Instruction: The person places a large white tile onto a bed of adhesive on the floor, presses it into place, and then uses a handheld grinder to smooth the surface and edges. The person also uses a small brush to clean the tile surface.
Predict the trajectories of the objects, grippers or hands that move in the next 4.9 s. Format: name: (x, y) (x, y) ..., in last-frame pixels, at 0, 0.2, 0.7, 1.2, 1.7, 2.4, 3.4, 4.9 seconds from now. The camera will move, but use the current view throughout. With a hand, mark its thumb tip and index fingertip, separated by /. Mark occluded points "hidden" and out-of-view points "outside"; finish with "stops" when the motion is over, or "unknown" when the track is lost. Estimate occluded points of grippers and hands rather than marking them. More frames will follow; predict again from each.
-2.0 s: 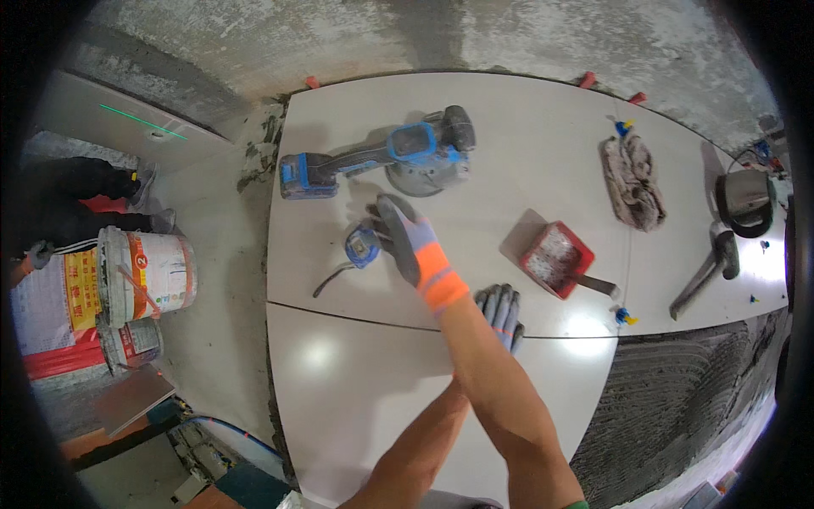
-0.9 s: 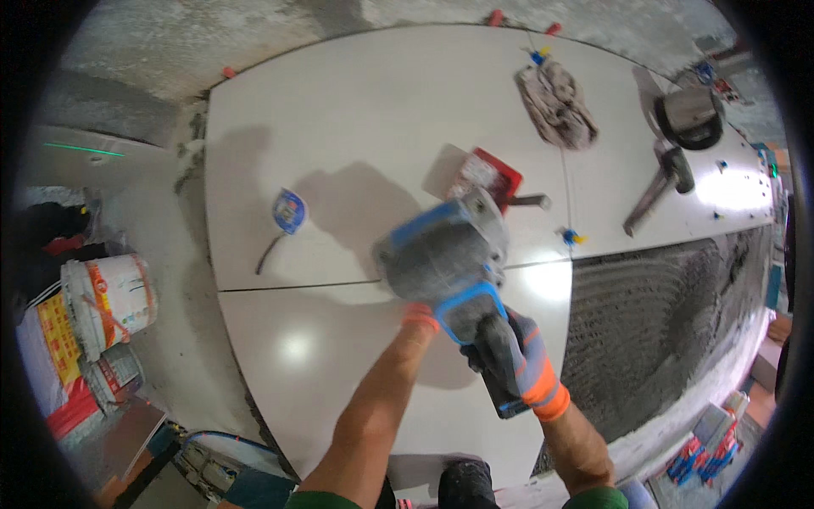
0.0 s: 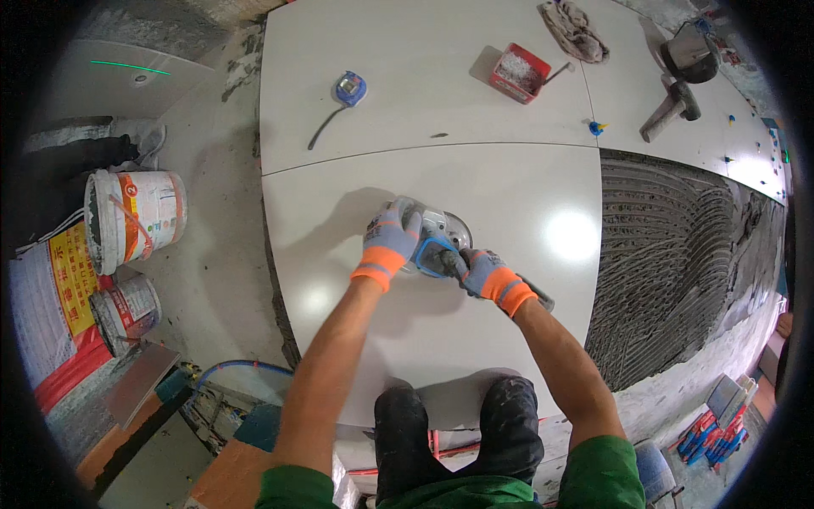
left hand: (415, 213)/(400, 204) (415, 210)/(403, 208) (422, 221)/(409, 222) (421, 223)/(408, 220) (420, 225)/(405, 218) (417, 224)/(407, 222) (419, 228)/(404, 219) (428, 237)/(409, 226)
right hand: (451, 262)/(458, 265) (454, 261)/(464, 259) (459, 273)/(467, 269) (460, 274)/(469, 264) (459, 275)/(467, 269) (458, 275)/(467, 267) (461, 292)/(474, 268) (461, 286)/(476, 273)

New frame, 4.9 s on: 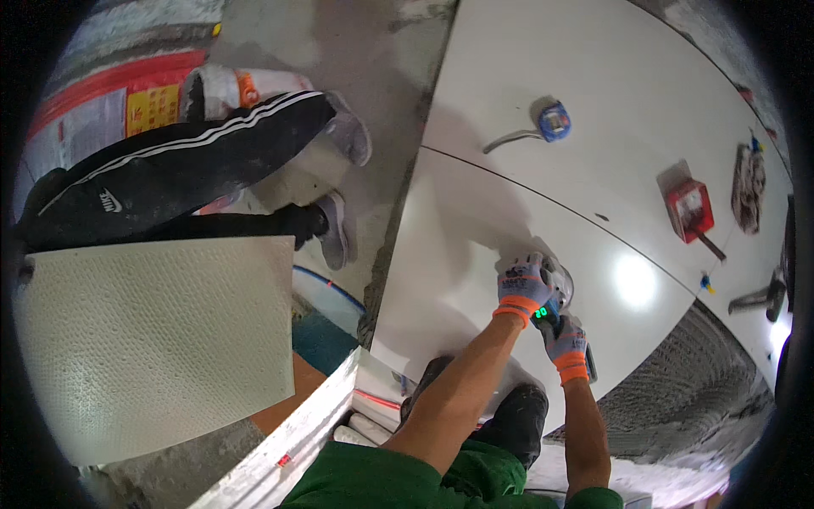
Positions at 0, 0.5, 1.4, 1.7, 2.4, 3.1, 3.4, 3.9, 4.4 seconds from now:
blue and black cordless tile vibrator (grinder-like tool): (549, 305) (558, 307) (573, 317) (567, 314) (555, 307) (540, 293) (543, 287) (488, 262) (481, 263)
left hand: (544, 282)/(534, 259) (551, 273)/(544, 263) (561, 270)/(554, 262) (555, 271)/(550, 261) (552, 277)/(540, 261) (525, 256)/(513, 248) (538, 259)/(519, 242) (473, 232)/(457, 220) (464, 240)/(450, 223)
right hand: (541, 325)/(556, 318) (550, 321)/(559, 318) (576, 320)/(577, 315) (564, 320)/(567, 316) (549, 325)/(561, 315) (535, 310)/(557, 292) (532, 303)/(554, 286) (481, 280)/(506, 266) (478, 283)/(501, 269)

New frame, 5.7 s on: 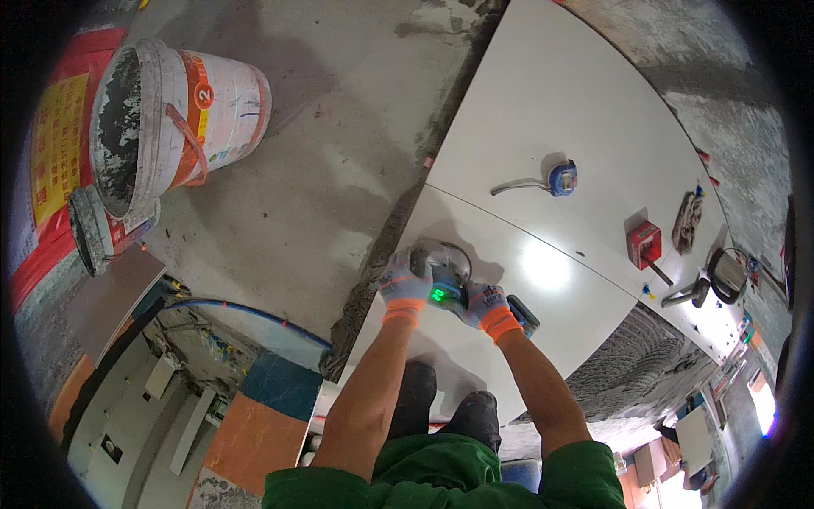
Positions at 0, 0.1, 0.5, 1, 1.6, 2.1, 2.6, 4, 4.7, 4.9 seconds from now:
blue and black cordless tile vibrator (grinder-like tool): (446, 286) (445, 284) (426, 266) (551, 292) (541, 306) (535, 306) (530, 304) (519, 297) stops
left hand: (428, 264)/(405, 250) (425, 259)/(401, 245) (401, 237)/(383, 236) (537, 266)/(515, 266) (530, 279)/(519, 273) (518, 287)/(509, 273) (512, 287)/(501, 271) (500, 281)/(485, 265) stops
right hand: (452, 307)/(464, 281) (451, 303)/(463, 273) (440, 292)/(454, 272) (552, 307)/(563, 297) (549, 324)/(552, 310) (546, 323)/(549, 311) (543, 324)/(547, 311) (525, 316)/(537, 305) stops

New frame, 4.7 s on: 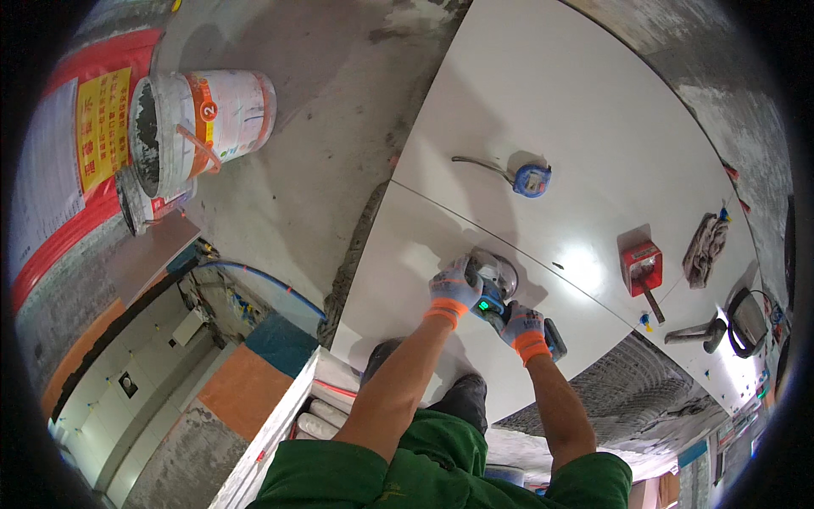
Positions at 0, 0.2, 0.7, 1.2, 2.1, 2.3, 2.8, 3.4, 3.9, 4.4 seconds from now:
blue and black cordless tile vibrator (grinder-like tool): (491, 296) (490, 296) (477, 295) (471, 278) (479, 278) (486, 282) (496, 277) (557, 319) (543, 325) (541, 327)
left hand: (477, 279)/(462, 259) (477, 280)/(461, 257) (466, 268)/(454, 250) (460, 246)/(451, 226) (469, 242)/(453, 231) (479, 236)/(469, 223) (426, 196)/(414, 163) (564, 300)/(552, 282) (552, 303)/(536, 288) (547, 303)/(530, 292)
right hand: (494, 320)/(510, 310) (489, 319)/(507, 311) (477, 317)/(494, 309) (471, 301)/(493, 284) (551, 305)/(564, 291) (481, 310)/(509, 286) (491, 311)/(513, 296) (550, 335)/(568, 320) (535, 341)/(549, 329) (534, 343)/(547, 333)

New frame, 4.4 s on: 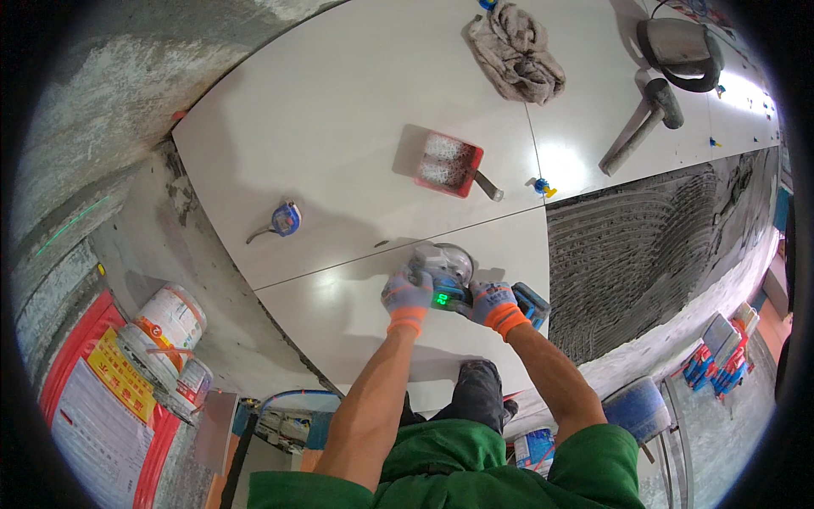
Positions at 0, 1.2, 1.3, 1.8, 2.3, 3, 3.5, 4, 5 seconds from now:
blue and black cordless tile vibrator (grinder-like tool): (449, 290) (446, 293) (446, 292) (444, 292) (445, 292) (440, 277) (393, 295) (380, 298) (387, 306)
left hand: (425, 271)/(408, 274) (416, 279)/(409, 281) (415, 279)/(409, 283) (414, 280)/(406, 282) (413, 281)/(405, 281) (408, 262)/(399, 268) (361, 279)/(352, 283) (348, 288)/(346, 291) (358, 305)/(355, 305)
right hand: (453, 309)/(472, 285) (467, 310)/(469, 289) (465, 311)/(469, 289) (464, 309)/(470, 290) (465, 310)/(473, 289) (456, 293)/(468, 273) (400, 307)/(420, 285) (388, 310)/(405, 290) (402, 318)/(414, 295)

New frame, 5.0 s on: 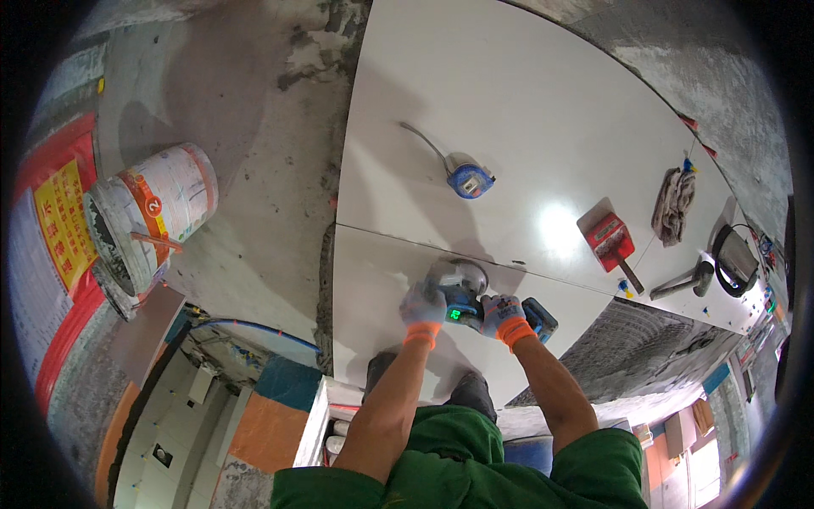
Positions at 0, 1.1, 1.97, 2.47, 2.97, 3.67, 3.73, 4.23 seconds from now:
blue and black cordless tile vibrator (grinder-like tool): (462, 304) (464, 304) (464, 304) (469, 307) (477, 308) (488, 310) (490, 311) (500, 312)
left hand: (435, 290)/(425, 286) (439, 294)/(423, 289) (438, 296)/(429, 296) (443, 298)/(432, 295) (452, 297)/(442, 298) (464, 302)/(454, 301) (465, 302)/(456, 301) (475, 303)/(465, 306)
right hand: (473, 322)/(486, 305) (468, 322)/(488, 305) (470, 322)/(489, 303) (478, 325)/(493, 304) (489, 325)/(501, 305) (499, 328)/(513, 308) (501, 328)/(514, 307) (509, 331)/(522, 312)

